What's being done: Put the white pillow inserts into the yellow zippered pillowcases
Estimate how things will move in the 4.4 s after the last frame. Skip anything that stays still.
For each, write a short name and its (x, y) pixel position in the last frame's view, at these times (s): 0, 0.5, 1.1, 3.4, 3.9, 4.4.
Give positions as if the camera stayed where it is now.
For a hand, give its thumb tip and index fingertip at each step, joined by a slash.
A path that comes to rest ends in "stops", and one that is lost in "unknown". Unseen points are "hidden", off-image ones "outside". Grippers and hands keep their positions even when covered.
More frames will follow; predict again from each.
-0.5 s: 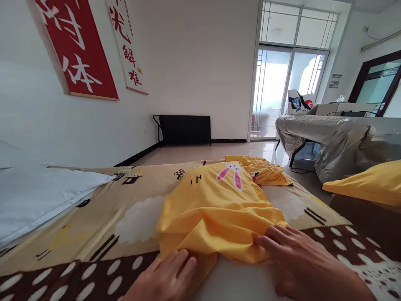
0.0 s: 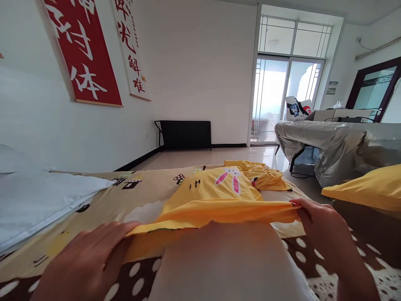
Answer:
yellow pillowcase with rabbit and carrot print: (216, 201) (213, 208) (209, 196) (211, 183) stops
white pillow insert: (229, 263) (229, 263) (229, 263) hidden (223, 236) (221, 233)
right hand: (295, 206)/(289, 205) (286, 204)/(284, 191) (282, 173)/(277, 175) unknown

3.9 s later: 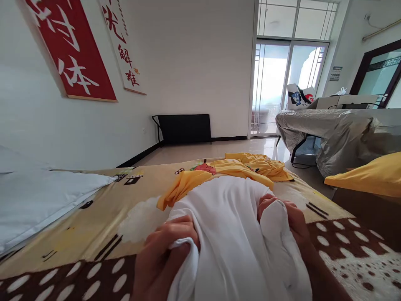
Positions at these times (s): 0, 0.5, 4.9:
white pillow insert: (226, 230) (223, 226) (235, 264)
right hand: (272, 217)/(264, 226) (238, 240)/(243, 254) (254, 188)/(246, 189)

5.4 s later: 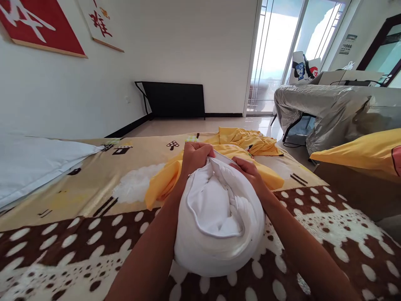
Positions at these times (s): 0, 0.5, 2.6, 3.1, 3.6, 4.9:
white pillow insert: (219, 217) (221, 224) (220, 196) (214, 198) (214, 207) (209, 205)
right hand: (229, 165)/(235, 173) (226, 186)/(223, 193) (215, 175)/(223, 184) (210, 179)/(220, 186) (200, 195)/(211, 205) unknown

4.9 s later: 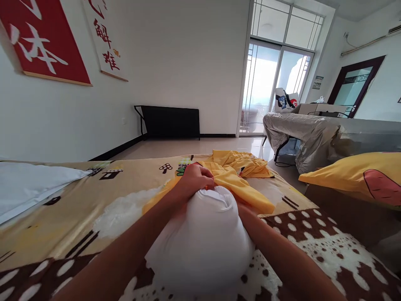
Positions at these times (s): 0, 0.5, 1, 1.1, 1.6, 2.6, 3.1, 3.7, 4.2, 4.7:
yellow pillowcase with rabbit and carrot print: (222, 177) (223, 177) (223, 177) (222, 177) (223, 179) (227, 183) (219, 183) (224, 183) (207, 183) (208, 184)
white pillow insert: (204, 238) (211, 252) (216, 249) (217, 248) (206, 248) (200, 260) (204, 264) (210, 261) (193, 275) (198, 267)
left hand: (216, 182)/(215, 184) (220, 216)/(219, 192) (222, 206)/(222, 190) (222, 204)/(221, 189) (218, 189)/(216, 187) (223, 199)/(220, 195) (226, 200)/(223, 208) (235, 200)/(223, 206) (225, 203)/(214, 205) (229, 205)/(212, 208)

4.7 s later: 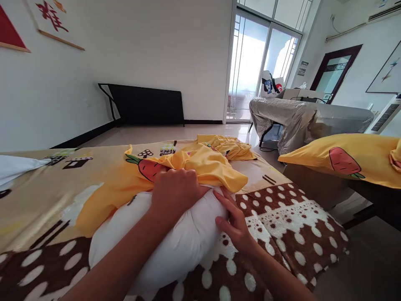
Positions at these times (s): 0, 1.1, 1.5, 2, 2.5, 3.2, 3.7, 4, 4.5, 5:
yellow pillowcase with rabbit and carrot print: (185, 164) (181, 163) (179, 160) (182, 166) (186, 174) (185, 178) (187, 177) (182, 170) (172, 46) (185, 93)
white pillow insert: (175, 238) (177, 248) (161, 254) (171, 236) (168, 252) (160, 247) (175, 239) (182, 226) (202, 150) (212, 157)
left hand: (207, 182)/(190, 186) (201, 186)/(194, 191) (191, 184)/(190, 187) (158, 203)/(170, 193) (149, 208)/(154, 199) (151, 211)/(145, 215) (141, 209)/(140, 206) (140, 200)/(140, 202) (158, 129)/(160, 100) (182, 151)/(178, 147)

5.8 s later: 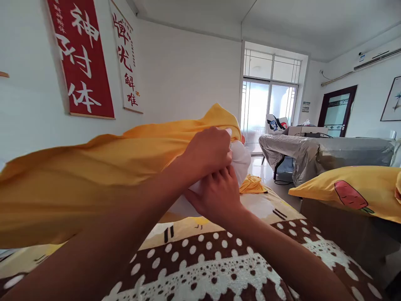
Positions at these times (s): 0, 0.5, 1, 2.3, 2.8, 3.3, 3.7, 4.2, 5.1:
yellow pillowcase with rabbit and carrot print: (138, 167) (160, 196) (183, 191) (167, 184) (169, 173) (197, 221) (209, 226) (204, 239) (183, 183)
white pillow insert: (226, 171) (214, 228) (224, 221) hidden (172, 222) (204, 206) (222, 184) (209, 202) (200, 211)
left hand: (223, 149)/(223, 149) (218, 174)/(225, 172) (221, 188)/(219, 194) unknown
right hand: (183, 190)/(199, 167) (201, 182)/(202, 173) (220, 216)/(222, 196) (262, 163)/(254, 159) (264, 168)/(259, 168) (265, 184)/(262, 185) (251, 176)/(250, 176) (250, 207)/(247, 205) (266, 190)/(270, 200)

